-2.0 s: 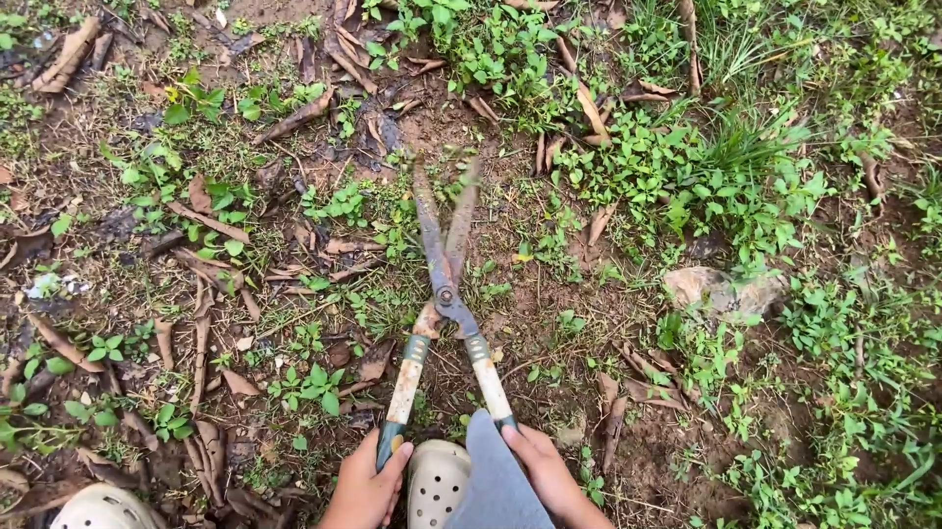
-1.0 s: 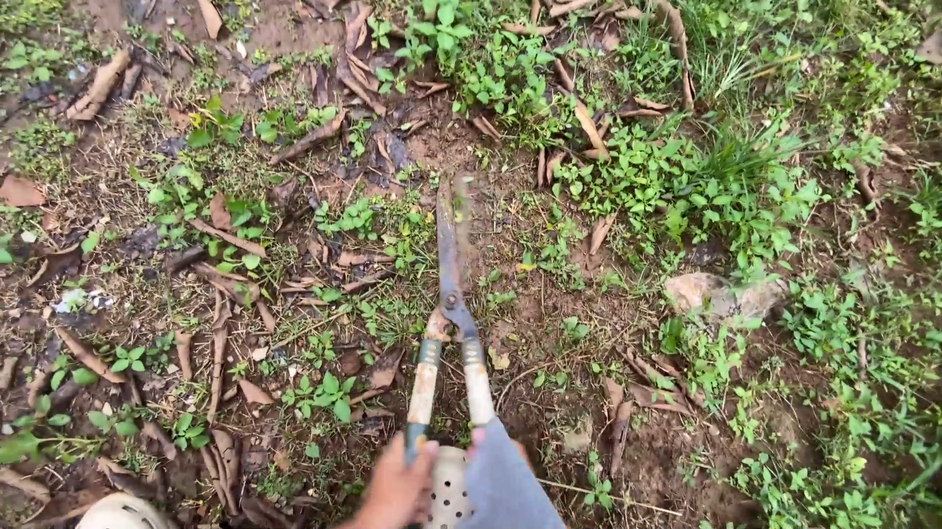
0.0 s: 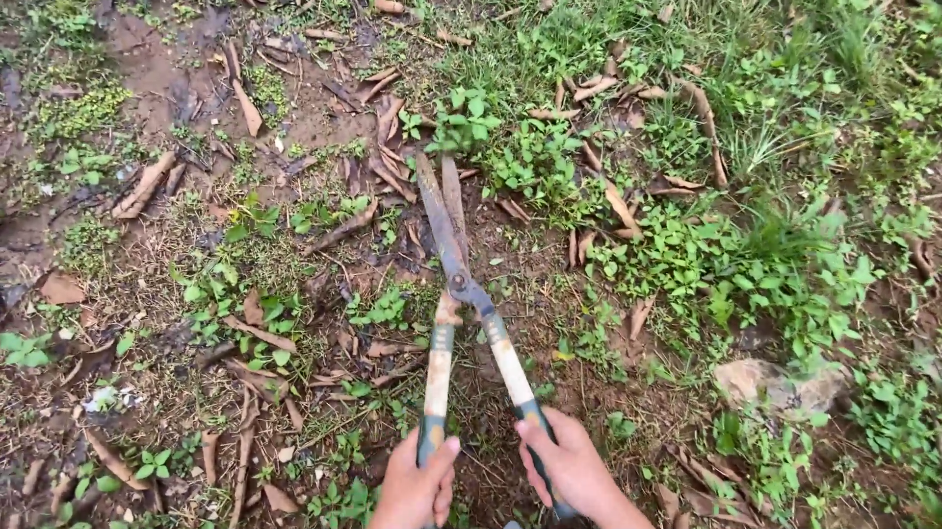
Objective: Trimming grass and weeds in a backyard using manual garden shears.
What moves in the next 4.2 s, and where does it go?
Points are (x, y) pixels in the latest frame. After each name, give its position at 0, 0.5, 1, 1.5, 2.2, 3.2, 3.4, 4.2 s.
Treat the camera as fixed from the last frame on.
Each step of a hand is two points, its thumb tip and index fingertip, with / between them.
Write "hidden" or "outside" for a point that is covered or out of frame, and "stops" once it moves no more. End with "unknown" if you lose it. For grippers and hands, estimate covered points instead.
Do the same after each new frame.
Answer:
garden shears with green and white handles: (459, 282) (460, 289) (445, 279) (443, 284) (441, 297) (426, 259) (414, 275) (466, 259)
left hand: (457, 440)/(453, 448) (450, 438)/(443, 445) (442, 424)/(436, 432) (435, 432)/(433, 441) (424, 449)/(427, 449) (435, 395)/(437, 407) (432, 422)/(436, 427) (461, 394)/(455, 402)
right hand: (517, 421)/(523, 447) (520, 420)/(522, 435) (502, 403)/(508, 416) (496, 410)/(503, 428) (506, 423)/(513, 443) (470, 373)/(462, 401) (471, 389)/(465, 426) (515, 374)/(507, 401)

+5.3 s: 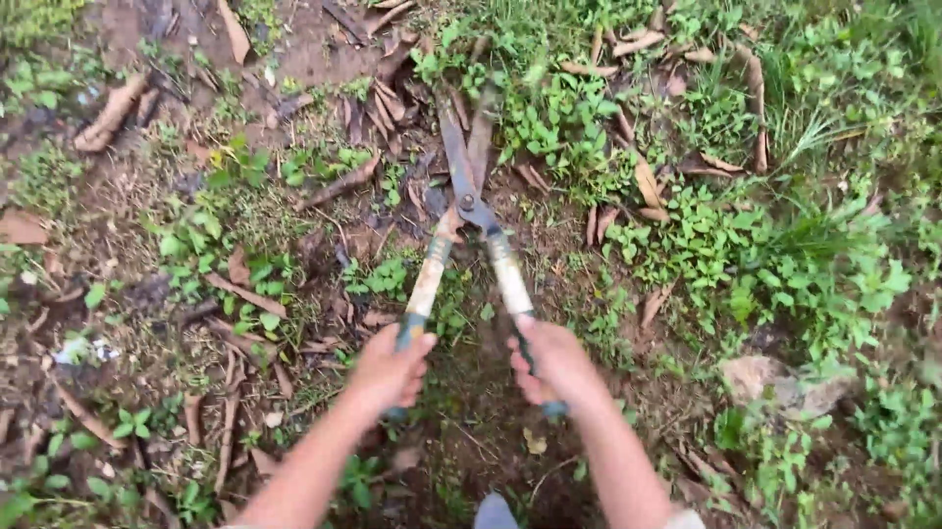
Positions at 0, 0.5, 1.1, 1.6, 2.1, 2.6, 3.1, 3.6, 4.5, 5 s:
garden shears with green and white handles: (468, 203) (430, 243) (503, 270) (493, 234) (468, 220) (526, 245) (413, 238) (530, 297) (486, 229) (476, 229)
left hand: (428, 337)/(432, 346) (427, 412)/(424, 429) (465, 418)/(467, 411) (477, 376)/(471, 392) (469, 374)/(468, 388) (499, 384)/(499, 391) (444, 393)/(445, 409) (492, 459)/(487, 466) (471, 364)/(471, 373) (466, 364)/(470, 377)
right hand: (520, 320)/(512, 350) (492, 385)/(483, 418) (547, 403)/(530, 435) (522, 361)/(511, 387) (503, 356)/(494, 387) (557, 374)/(544, 398) (484, 365)/(486, 393) (579, 446)/(570, 475) (534, 349)/(525, 375) (513, 346)/(507, 387)

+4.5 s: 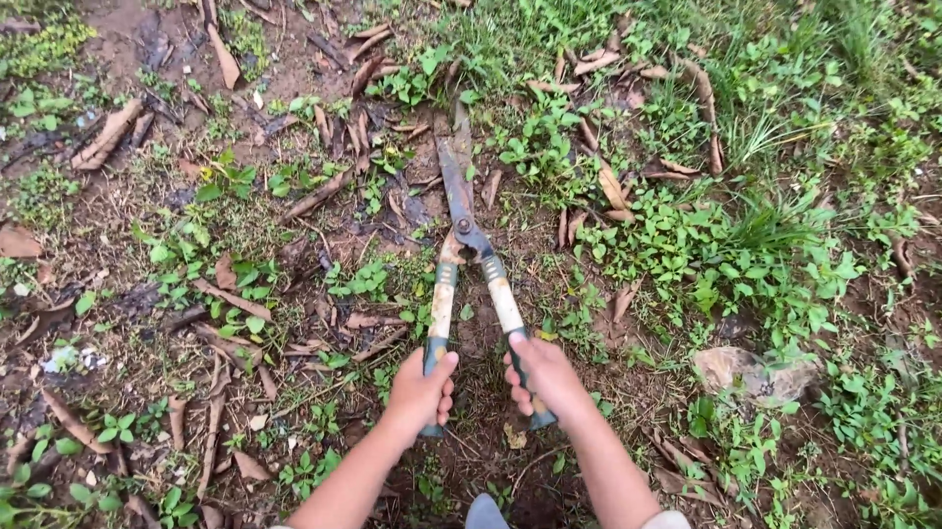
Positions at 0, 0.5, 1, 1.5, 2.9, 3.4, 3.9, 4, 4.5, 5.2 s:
garden shears with green and white handles: (464, 228) (454, 227) (451, 240) (502, 271) (525, 249) (517, 230) (518, 230) (501, 247) (631, 312) (517, 314)
left hand: (452, 357)/(453, 365) (448, 356)/(451, 368) (454, 394)/(455, 407) (455, 403)/(450, 411) (479, 379)/(478, 380) (493, 360)/(490, 372) (486, 368)/(487, 377) (461, 392)/(456, 404) (558, 435)/(547, 437) (465, 452)/(459, 455)
right hand: (512, 340)/(504, 365) (491, 335)/(485, 374) (493, 372)/(482, 408) (539, 396)/(528, 422) (554, 372)/(536, 400) (534, 348)/(519, 382) (536, 357)/(522, 394) (532, 382)/(520, 410) (608, 457)/(583, 471) (557, 444)/(547, 474)

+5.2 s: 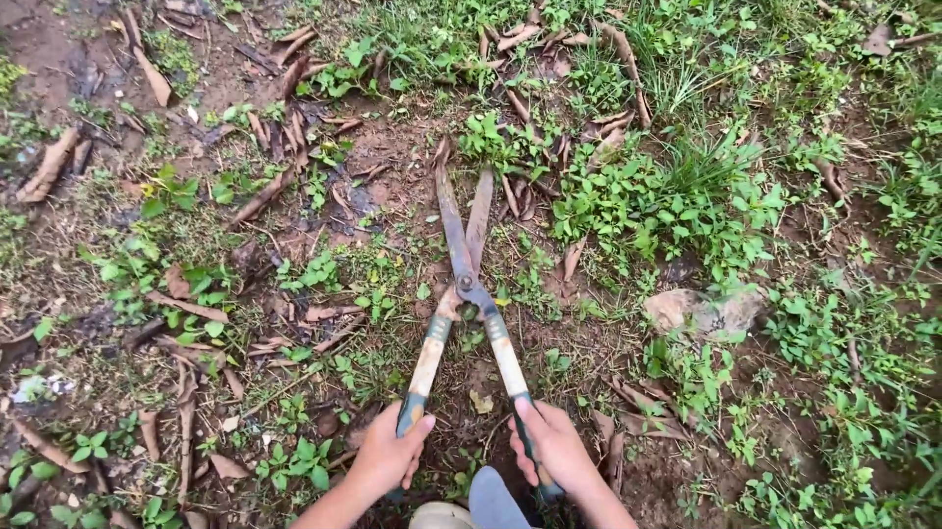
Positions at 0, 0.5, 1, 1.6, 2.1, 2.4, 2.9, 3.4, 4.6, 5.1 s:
garden shears with green and white handles: (467, 284) (465, 270) (442, 261) (486, 305) (484, 256) (486, 262) (481, 282) (477, 238) (446, 289) (505, 312)
left hand: (432, 422)/(427, 426) (424, 401)/(424, 402) (448, 397)/(447, 409) (437, 443)/(431, 452) (455, 383)/(457, 384) (446, 385)/(447, 392) (425, 419)/(418, 428) (437, 360)/(433, 366) (403, 434)/(403, 429) (457, 458)/(453, 455)
right hand: (517, 400)/(512, 429) (522, 382)/(513, 408) (468, 382)/(461, 417) (536, 432)/(531, 458) (520, 373)/(510, 396) (526, 374)/(516, 405) (530, 412)/(522, 442) (512, 352)/(501, 374) (510, 407)/(514, 432) (578, 450)/(576, 468)

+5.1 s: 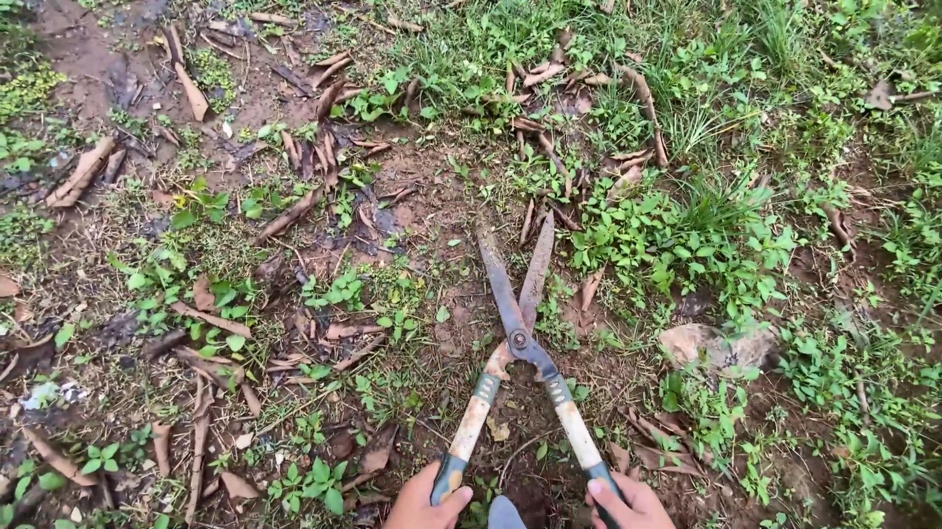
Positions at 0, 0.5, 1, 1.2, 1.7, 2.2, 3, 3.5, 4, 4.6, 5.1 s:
garden shears with green and white handles: (520, 339) (461, 275) (466, 284) (461, 284) (509, 312) (531, 266) (523, 273) (542, 300) (576, 372) (587, 323) (586, 339)
left hand: (469, 486)/(464, 484) (427, 404)/(421, 410) (420, 420)/(419, 419) (444, 423)/(441, 431) (451, 440)/(444, 444) (457, 369)/(454, 368) (474, 395)/(474, 408) (482, 438)/(478, 439) (477, 481)/(469, 476) (516, 442)/(513, 444) (521, 445)/(514, 455)
right hand: (590, 483)/(588, 501) (516, 386)/(505, 405) (529, 400)/(524, 433) (501, 410)/(485, 423) (546, 443)/(532, 474) (571, 394)/(560, 409) (550, 403)/(538, 426) (570, 447)/(562, 477) outside (597, 468)/(590, 486) (607, 465)/(594, 498)

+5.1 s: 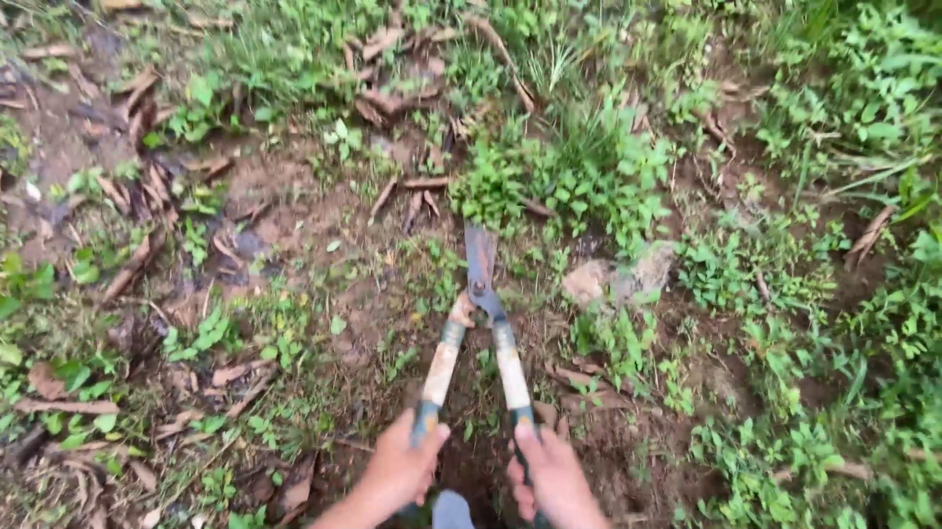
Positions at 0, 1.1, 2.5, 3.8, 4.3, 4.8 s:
garden shears with green and white handles: (480, 289) (442, 262) (486, 291) (527, 307) stops
left hand: (439, 414)/(435, 426) (452, 407)/(455, 412) (449, 428)/(448, 429) (456, 442)/(452, 433) (482, 451)/(480, 457) (463, 443)/(459, 445)
right hand: (523, 408)/(518, 442) (497, 390)/(494, 419) (535, 420)/(525, 448) (563, 457)/(559, 478) (559, 458)/(551, 482) (565, 448)/(555, 468)

